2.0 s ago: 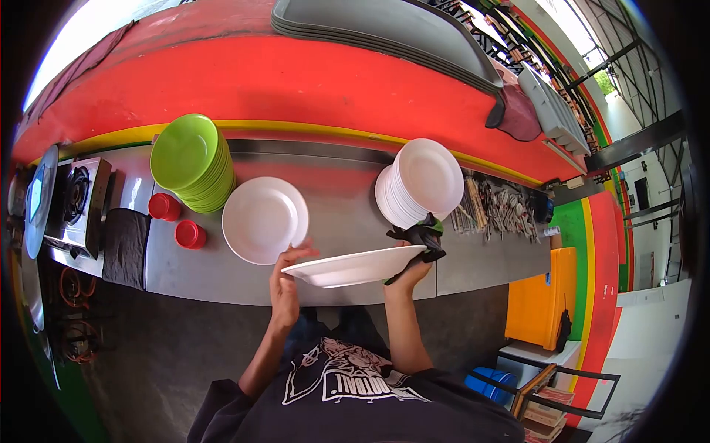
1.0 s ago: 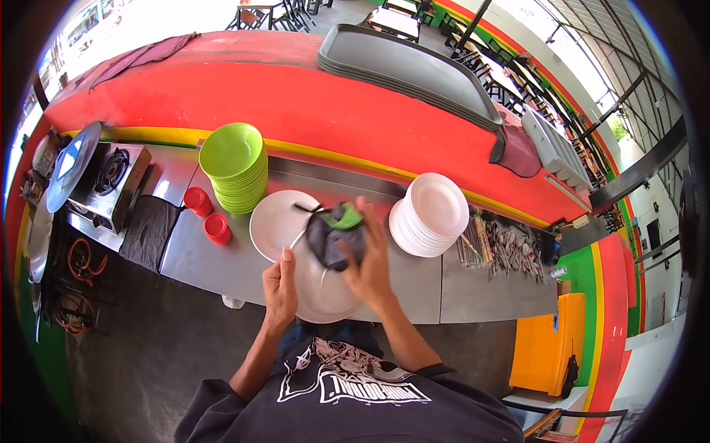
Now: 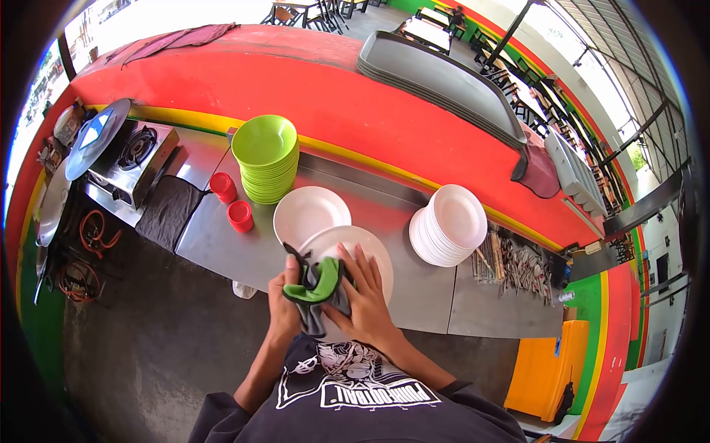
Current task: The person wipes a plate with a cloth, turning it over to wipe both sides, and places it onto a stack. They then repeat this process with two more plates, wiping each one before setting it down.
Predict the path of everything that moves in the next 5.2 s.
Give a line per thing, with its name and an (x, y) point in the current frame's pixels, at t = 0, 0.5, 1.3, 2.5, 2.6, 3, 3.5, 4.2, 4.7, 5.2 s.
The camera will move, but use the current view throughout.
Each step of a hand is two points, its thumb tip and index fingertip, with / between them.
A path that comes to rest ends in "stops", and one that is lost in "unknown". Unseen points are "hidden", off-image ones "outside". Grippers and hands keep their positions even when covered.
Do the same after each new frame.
white plate: (344, 279) (317, 260) (366, 298) (436, 267) (438, 259) (438, 238) (445, 226) (460, 216) stops
white plate: (311, 216) (311, 216) (311, 216) (311, 216) (311, 216) (311, 216) (311, 216) (311, 216) (310, 225) (306, 229)
green and dark gray cloth: (316, 290) (369, 248) (432, 320) (477, 304) (477, 295) (470, 274) (463, 267) (415, 264) (339, 267) (339, 267)
left hand: (287, 259)/(314, 272) (251, 265)/(278, 255) (305, 324)/(320, 298) (432, 271)/(425, 260) (436, 260)/(427, 250) (436, 241)/(429, 226) (453, 238)/(447, 239) (377, 222)/(372, 226) (297, 240)/(271, 231) (292, 245)/(265, 229)
right hand: (325, 304)/(332, 268) (373, 269)/(374, 254) (447, 308)/(433, 297) (485, 301)/(483, 291) (484, 293)/(484, 283) (479, 270)/(479, 263) (472, 265)/(471, 258) (434, 259)/(422, 252) (347, 245)/(347, 249) (348, 248)/(347, 250)

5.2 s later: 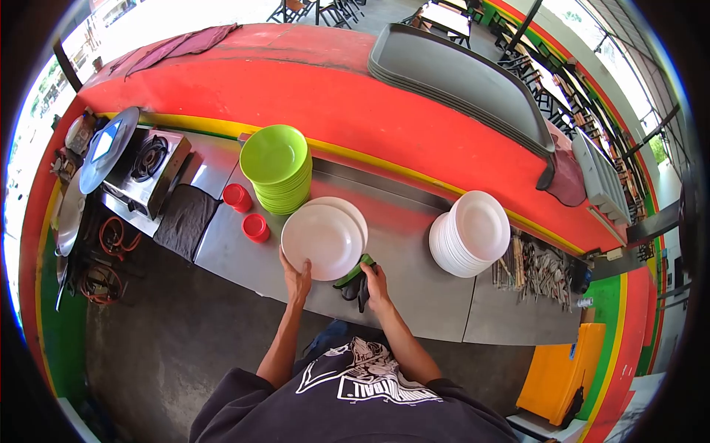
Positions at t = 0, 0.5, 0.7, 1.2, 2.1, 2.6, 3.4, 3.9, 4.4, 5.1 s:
white plate: (322, 241) (323, 240) (324, 239) (324, 236) (403, 264) (464, 277) (468, 306) (443, 285) (422, 272) (402, 272)
green and dark gray cloth: (355, 281) (362, 279) (362, 280) (366, 281) (408, 261) (493, 266) (475, 268) (437, 295) (448, 249) (433, 274)
left hand: (307, 260)/(280, 244) (301, 256)/(278, 238) (301, 257)/(280, 240) (295, 249)/(290, 254) (369, 244)/(378, 243) (448, 258)/(443, 262) (445, 305)/(434, 305) (410, 281)/(408, 286) (395, 251)/(390, 263) (371, 244)/(367, 263)
right hand: (363, 263)/(363, 263) (369, 264)/(367, 263) (370, 265)/(368, 264) (372, 267)/(371, 266) (377, 277)/(388, 258) (472, 270)/(480, 257) (460, 287)/(462, 271) (418, 327)/(418, 308) (421, 260)/(430, 243) (411, 281)/(424, 267)

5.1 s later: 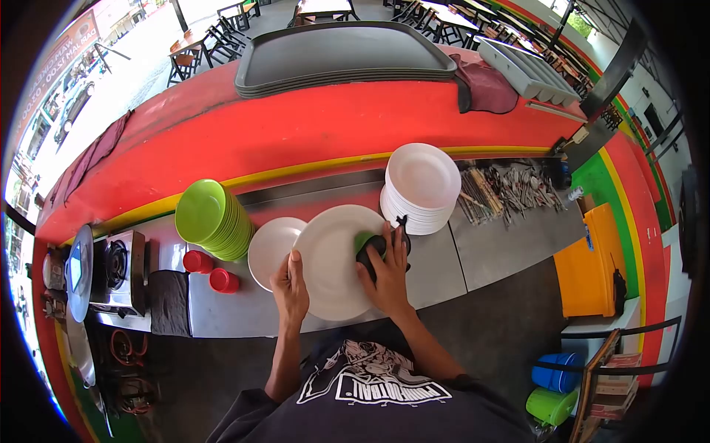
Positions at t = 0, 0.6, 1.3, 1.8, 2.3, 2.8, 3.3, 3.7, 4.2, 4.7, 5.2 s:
white plate: (344, 261) (334, 256) (321, 274) (263, 252) (295, 268) (323, 301) (306, 290) (332, 288) (331, 296) (315, 268) (314, 273)
green and dark gray cloth: (380, 248) (365, 264) (352, 237) (318, 295) (296, 310) (313, 255) (389, 269) (394, 257) (322, 273) (368, 256) (340, 243)
left hand: (294, 251)/(305, 269) (283, 251)/(297, 259) (280, 258)/(288, 259) (213, 270)/(235, 263) (245, 282)/(268, 284) (278, 279)/(292, 292) (244, 271)/(265, 269) (246, 284)/(288, 277) (308, 285)/(312, 290) (260, 267)/(277, 291) (275, 265)/(286, 287)
right hand: (361, 265)/(368, 246) (340, 287)/(347, 268) (335, 250)/(342, 227) (309, 311)/(316, 288) (295, 330)/(290, 309) (304, 271)/(306, 245) (403, 263)/(398, 226) (416, 251)/(397, 247) (312, 284)/(319, 261) (363, 248)/(371, 230) (332, 246)/(336, 222)

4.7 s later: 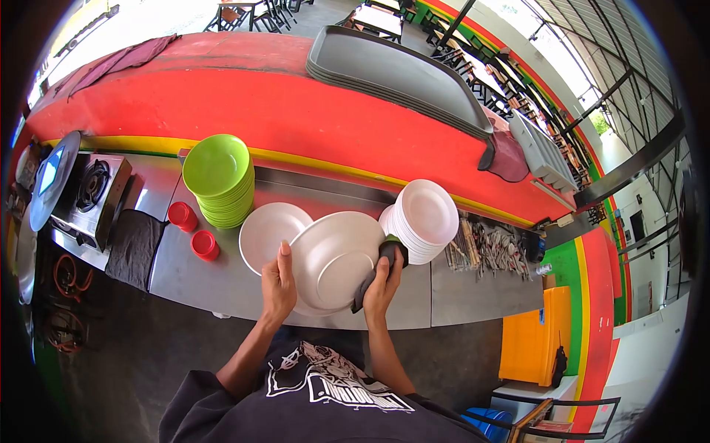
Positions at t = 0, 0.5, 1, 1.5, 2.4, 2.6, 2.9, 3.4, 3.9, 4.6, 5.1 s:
white plate: (336, 262) (337, 269) (336, 250) (331, 297) (336, 287) (350, 270) (352, 306) (355, 293) (395, 248) (420, 229) (430, 212)
green and dark gray cloth: (384, 266) (372, 246) (369, 281) (348, 266) (377, 301) (349, 316) (376, 331) (405, 324) (419, 306) (448, 272) (450, 269)
left hand: (284, 245)/(289, 274) (300, 248)/(298, 273) (274, 247)/(285, 274) (325, 271)/(315, 284) (302, 262)/(294, 284) (303, 275)/(299, 297) (295, 306)/(298, 307) (324, 278)/(330, 267) (383, 250)/(376, 235) (427, 238)/(417, 236) (432, 251)/(425, 258)
right hand: (385, 258)/(391, 245) (366, 247)/(371, 227) (391, 256)/(384, 247) (337, 270)/(347, 251) (395, 283)/(387, 275) (379, 288)/(362, 277) (395, 291)/(358, 287) (416, 293)/(394, 283) (433, 283)/(425, 276) (459, 252)/(450, 249) (458, 253)/(449, 249)

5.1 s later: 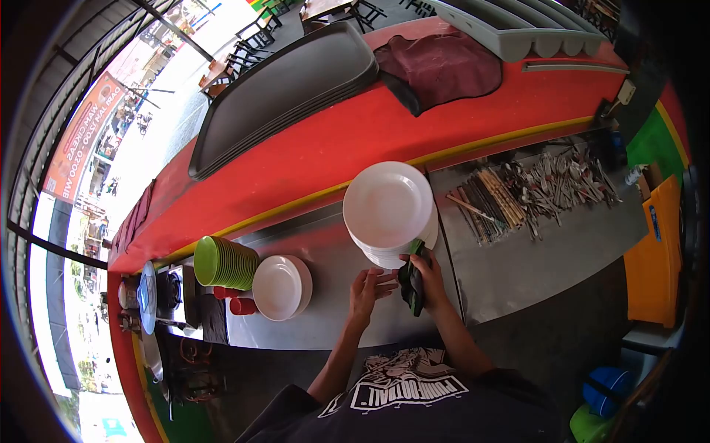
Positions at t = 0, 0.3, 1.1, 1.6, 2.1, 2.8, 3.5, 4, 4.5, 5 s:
white plate: (278, 288) (278, 288) (278, 287) (274, 290) (266, 288) (309, 297) (336, 305) (318, 301) (306, 303) (335, 314)
green and dark gray cloth: (413, 279) (390, 287) (300, 303) (289, 309) (300, 315) (328, 268) (343, 262) (316, 311) (338, 282) (340, 277)
left hand: (373, 268)/(382, 271) (325, 283)/(338, 282) (264, 302)/(248, 294) (260, 304)/(247, 290) (239, 293)/(245, 285) (268, 295)/(284, 292) (292, 310)/(309, 307) (273, 310)/(290, 305) (262, 312)/(279, 309) (288, 316)/(304, 324)
right hand: (415, 255)/(412, 249) (388, 265)/(389, 260) (293, 289)/(301, 284) (278, 299)/(291, 288) (297, 299)/(307, 292) (310, 272)/(323, 250) (322, 275)/(327, 247) (299, 333)/(296, 309) (318, 299)/(323, 275) (318, 291)/(322, 265)

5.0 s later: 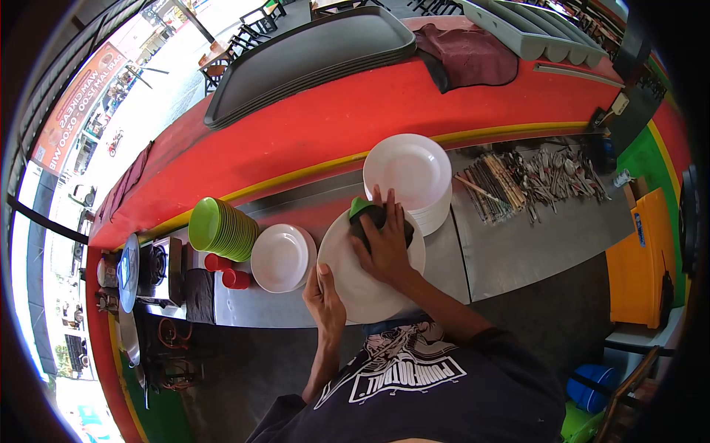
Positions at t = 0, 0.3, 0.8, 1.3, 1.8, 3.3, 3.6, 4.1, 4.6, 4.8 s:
white plate: (369, 264) (348, 257) (368, 287) (362, 266) (360, 261) (377, 300) (384, 303) (364, 262) (395, 291) (401, 285)
green and dark gray cloth: (377, 224) (396, 228) (397, 241) (394, 220) (417, 234) (403, 254) (395, 254) (419, 267) (417, 251) (429, 237)
left hand: (320, 263)/(333, 276) (297, 273)/(313, 284) (334, 270)/(336, 271) (324, 259)/(326, 255) (327, 260)/(330, 257) (356, 284)/(355, 275) (362, 285)/(359, 275) (327, 278)/(323, 269) (371, 286)/(368, 279) (379, 278)/(377, 268)
right hand: (352, 239)/(359, 211) (380, 241)/(392, 213) (387, 263)/(384, 234) (373, 235)/(380, 208) (396, 242)/(406, 209) (396, 277)/(392, 252) (389, 272)/(380, 253) (403, 260)/(426, 236) (409, 266)/(407, 254) (402, 261)/(397, 250)

